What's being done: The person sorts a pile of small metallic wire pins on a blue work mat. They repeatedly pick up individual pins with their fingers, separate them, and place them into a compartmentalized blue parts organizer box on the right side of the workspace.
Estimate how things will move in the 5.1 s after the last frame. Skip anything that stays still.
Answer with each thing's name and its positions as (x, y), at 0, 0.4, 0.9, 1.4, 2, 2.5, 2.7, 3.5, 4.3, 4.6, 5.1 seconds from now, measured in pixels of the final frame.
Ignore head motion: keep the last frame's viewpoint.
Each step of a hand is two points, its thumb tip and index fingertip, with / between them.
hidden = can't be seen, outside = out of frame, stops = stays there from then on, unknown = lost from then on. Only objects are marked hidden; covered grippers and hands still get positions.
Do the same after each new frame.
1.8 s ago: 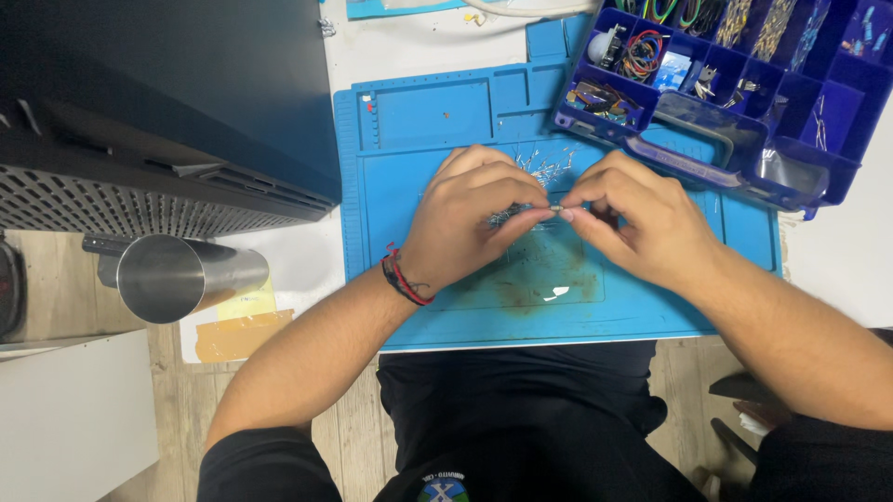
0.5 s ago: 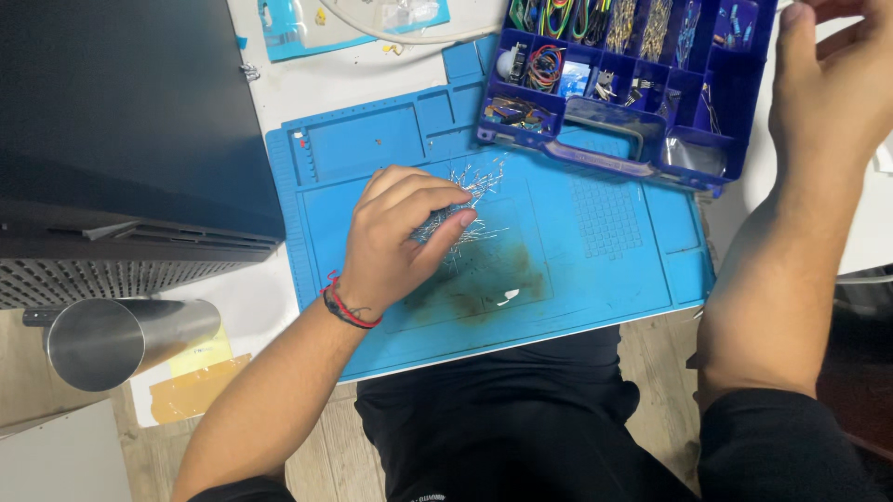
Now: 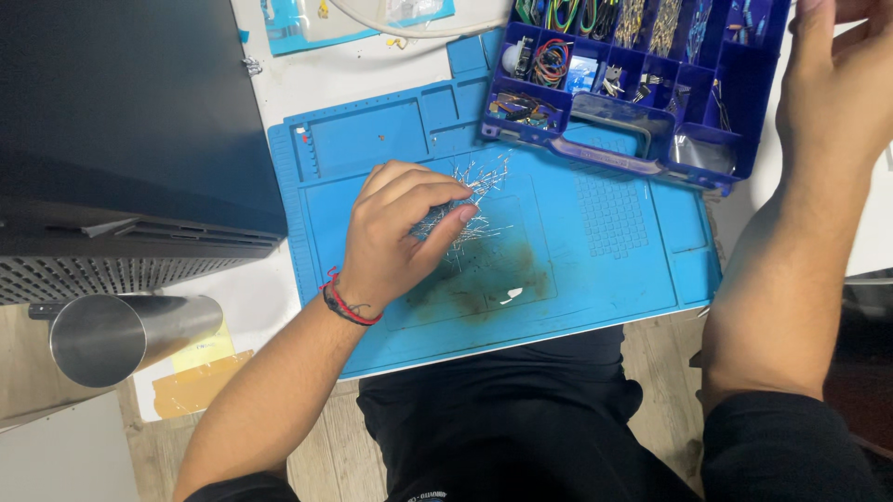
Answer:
left hand: (473, 208)/(467, 198) (471, 206)/(465, 196) (426, 208)/(453, 166) (442, 198)/(433, 199) (453, 195)/(452, 187) (457, 200)/(453, 189) (457, 203)/(457, 198) (463, 210)/(455, 199) (457, 206)/(453, 205) (462, 211)/(463, 205) (457, 207)/(461, 201)
right hand: outside/(819, 15) outside/(821, 10) (704, 74)/(710, 45) (470, 204)/(463, 172) (465, 187)/(465, 185) (474, 184)/(475, 184) (475, 189)/(475, 189) (473, 185)/(476, 186) (473, 192)/(476, 196) stops

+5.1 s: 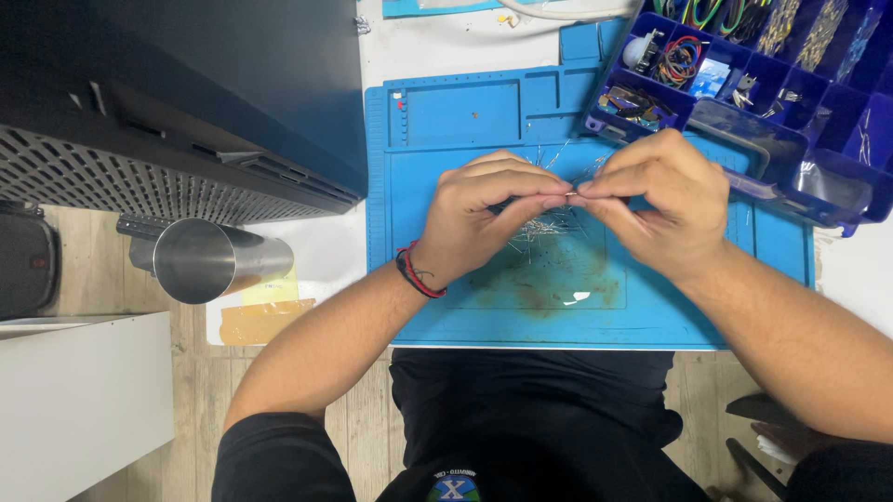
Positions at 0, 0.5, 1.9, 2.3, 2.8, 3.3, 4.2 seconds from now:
left hand: (560, 198)/(567, 192) (549, 198)/(557, 194) (545, 170)/(552, 157) (558, 227)/(558, 182) (551, 220)/(551, 198) (550, 220)/(552, 197) (548, 180)/(552, 178)
right hand: (573, 183)/(583, 188) (588, 185)/(600, 188) outside (617, 196)/(607, 154) (631, 179)/(622, 182) (632, 189)/(627, 198) (574, 192)/(576, 185)

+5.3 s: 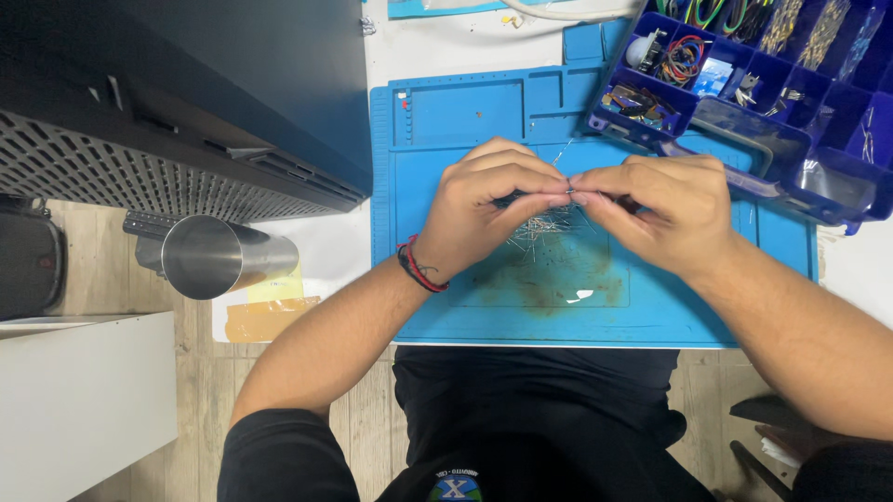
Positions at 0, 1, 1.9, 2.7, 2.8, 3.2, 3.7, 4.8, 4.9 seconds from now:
left hand: (566, 202)/(564, 196) (568, 202)/(563, 189) (567, 198)/(569, 187) (566, 196)/(566, 192) (568, 198)/(567, 193) (566, 203)/(559, 199) (575, 212)/(576, 199) (556, 187)/(560, 185) (561, 190)/(564, 188)
right hand: (576, 191)/(578, 187) (580, 192)/(578, 189) (584, 171)/(586, 183) (579, 189)/(583, 189) (578, 189)/(584, 189) (578, 200)/(583, 196) (580, 191)/(585, 191) (569, 186)/(573, 182) (574, 183)/(574, 183)

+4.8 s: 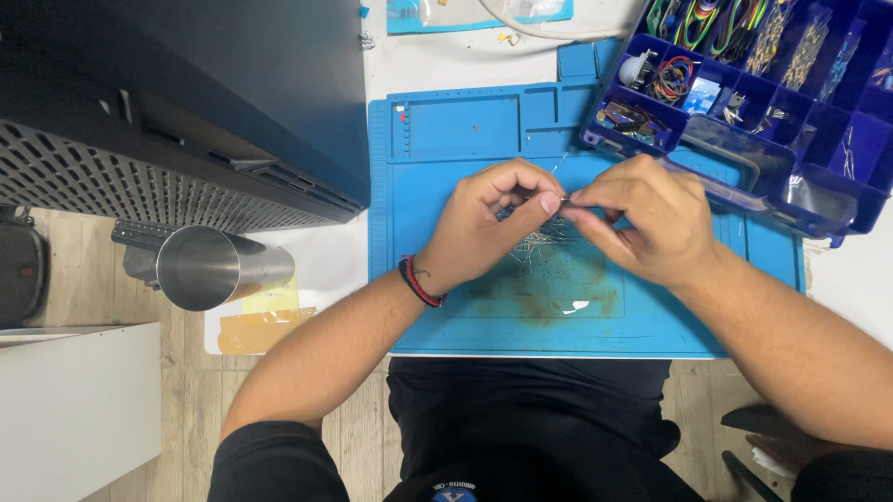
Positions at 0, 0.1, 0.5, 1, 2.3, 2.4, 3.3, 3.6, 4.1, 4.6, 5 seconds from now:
thin metal wire pin: (565, 201) (567, 203) (566, 197) (566, 195) (561, 208) (558, 212) (876, 20) hidden hidden hidden hidden
left hand: (554, 200)/(559, 199) (560, 204)/(562, 201) (557, 199)/(563, 196) (552, 196)/(559, 186) (558, 196)/(565, 194) (555, 192)/(567, 191) (551, 188)/(559, 173) (554, 188)/(561, 171) (520, 195)/(536, 176) (527, 199)/(525, 203) (536, 193)/(538, 195)
right hand: (567, 199)/(571, 196) (572, 197)/(572, 197) (592, 179)/(582, 189) (592, 182)/(587, 194) (562, 215)/(576, 158) (553, 217)/(578, 145) (838, 56)/outside (808, 70)/outside (792, 73)/(836, 168) (589, 207)/(599, 189) (567, 214)/(568, 180)

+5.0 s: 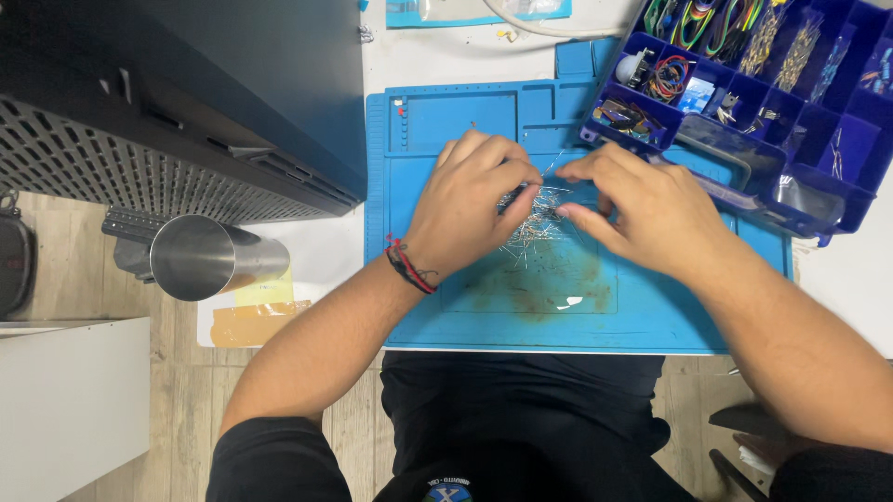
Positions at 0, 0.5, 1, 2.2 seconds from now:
thin metal wire pin: hidden (557, 192) (563, 197) (574, 215)
left hand: (532, 189)/(534, 191) (547, 195)/(550, 183) (553, 197)/(554, 193) (568, 218)/(562, 217)
right hand: (563, 210)/(564, 177) (565, 192)/(567, 190) (569, 191)/(572, 194) (575, 209)/(587, 217)

